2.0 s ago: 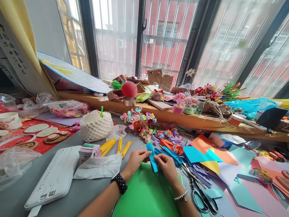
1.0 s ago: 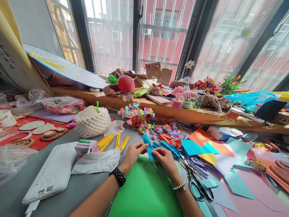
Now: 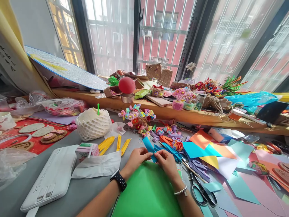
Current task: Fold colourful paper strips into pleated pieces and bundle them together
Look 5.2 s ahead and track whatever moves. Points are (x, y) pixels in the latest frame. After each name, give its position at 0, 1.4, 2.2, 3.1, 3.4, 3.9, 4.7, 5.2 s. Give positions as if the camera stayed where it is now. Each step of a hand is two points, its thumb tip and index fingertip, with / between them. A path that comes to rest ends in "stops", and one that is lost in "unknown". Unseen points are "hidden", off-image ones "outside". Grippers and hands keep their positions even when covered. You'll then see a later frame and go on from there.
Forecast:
left hand: (153, 153)/(150, 157) (147, 150)/(150, 151) (148, 151)/(150, 153) (147, 149)/(150, 146) (148, 153)/(152, 154) (146, 150)/(150, 151) (146, 148)/(148, 149) (142, 145)/(145, 146)
right hand: (155, 152)/(155, 156) (161, 151)/(158, 152) (158, 152)/(155, 153) (157, 152)/(155, 153) (154, 154)/(152, 154) (159, 152)/(157, 148) (159, 150)/(157, 152) (160, 150)/(159, 151)

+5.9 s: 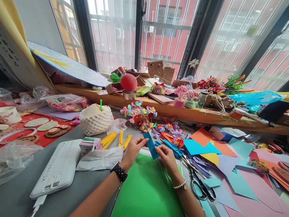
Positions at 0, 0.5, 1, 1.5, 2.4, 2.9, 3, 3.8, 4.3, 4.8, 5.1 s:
blue paper strip: (151, 145) (155, 155) (153, 155) (151, 156) (150, 156) (151, 155) (150, 157) (151, 158) (152, 159) stops
left hand: (149, 140)/(149, 143) (154, 147)/(153, 151) (153, 146)/(155, 146) (153, 147)/(155, 147) (153, 148)/(155, 148) (153, 147)/(155, 148) (153, 148)/(155, 148) (155, 149)/(155, 151) (155, 149)/(155, 154) (158, 152)/(154, 157) (157, 152)/(153, 157)

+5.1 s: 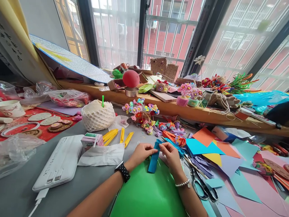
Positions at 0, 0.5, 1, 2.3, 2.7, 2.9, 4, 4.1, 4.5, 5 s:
blue paper strip: (154, 157) (154, 159) (154, 152) (152, 150) (153, 147) (154, 149) stops
left hand: (158, 150)/(154, 155) (157, 152)/(154, 158) (156, 145)/(157, 150) (155, 144)/(155, 146) (157, 151)/(157, 154) (158, 152)/(158, 154) stops

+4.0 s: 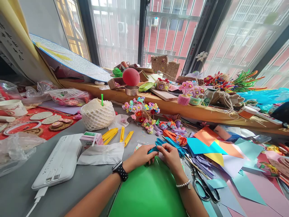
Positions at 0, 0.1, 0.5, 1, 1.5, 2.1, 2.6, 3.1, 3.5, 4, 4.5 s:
blue paper strip: (154, 149) (154, 149) (154, 149) (154, 149) (154, 149) (157, 147) (151, 154) (152, 154) (157, 159) (155, 158) (154, 155)
left hand: (158, 153)/(158, 155) (158, 153)/(158, 155) (158, 153)/(158, 155) (158, 153)/(158, 155) (158, 153)/(158, 156) (157, 148)/(157, 152) (155, 145)/(156, 146) (157, 147)/(156, 150) (158, 154)/(156, 157) (157, 151)/(155, 153) (156, 146)/(154, 149)
right hand: (158, 146)/(160, 151) (158, 146)/(160, 151) (158, 146)/(160, 152) (158, 146)/(160, 151) (158, 146)/(161, 151) (163, 143)/(164, 150) (160, 145)/(163, 151) (161, 144)/(162, 150) (161, 144)/(162, 151) (160, 145)/(161, 149) (159, 146)/(158, 150)

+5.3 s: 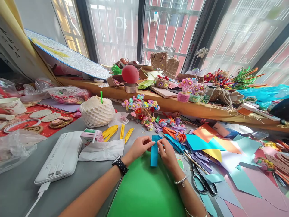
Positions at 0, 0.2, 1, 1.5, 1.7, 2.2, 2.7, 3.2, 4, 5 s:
blue paper strip: (154, 151) (155, 151) (156, 147) (156, 146) (154, 142) (154, 140) (152, 139) (152, 139) (153, 143) (154, 140)
left hand: (156, 143)/(152, 146) (157, 143)/(152, 146) (156, 140)/(153, 144) (157, 143)/(154, 146) (155, 140)/(152, 143) (156, 142)/(154, 144) (155, 142)/(152, 145) (152, 140)/(153, 137) (150, 142)/(150, 143) (146, 138)/(148, 138)

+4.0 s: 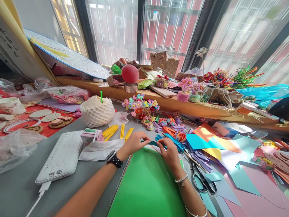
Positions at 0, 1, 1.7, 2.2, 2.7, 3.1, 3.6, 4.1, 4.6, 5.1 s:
blue paper strip: (153, 143) (154, 140) (154, 139) (154, 138) (153, 139) (156, 142) (155, 139) (156, 142) (160, 134) (152, 136)
left hand: (150, 141)/(150, 143) (146, 137)/(148, 138) (144, 135)/(146, 137) (144, 135)/(145, 137) (145, 135)/(148, 134) (151, 143)/(153, 143) (145, 136)/(147, 138) (151, 141)/(153, 140) (143, 132)/(145, 133) (153, 137)/(151, 141)
right hand: (159, 143)/(158, 144) (162, 141)/(160, 143) (162, 141)/(161, 142) (162, 141)/(161, 142) (161, 141)/(160, 142) (158, 143)/(156, 145) (163, 141)/(161, 142) (159, 143)/(158, 144) (167, 138)/(166, 139) (159, 141)/(158, 144)

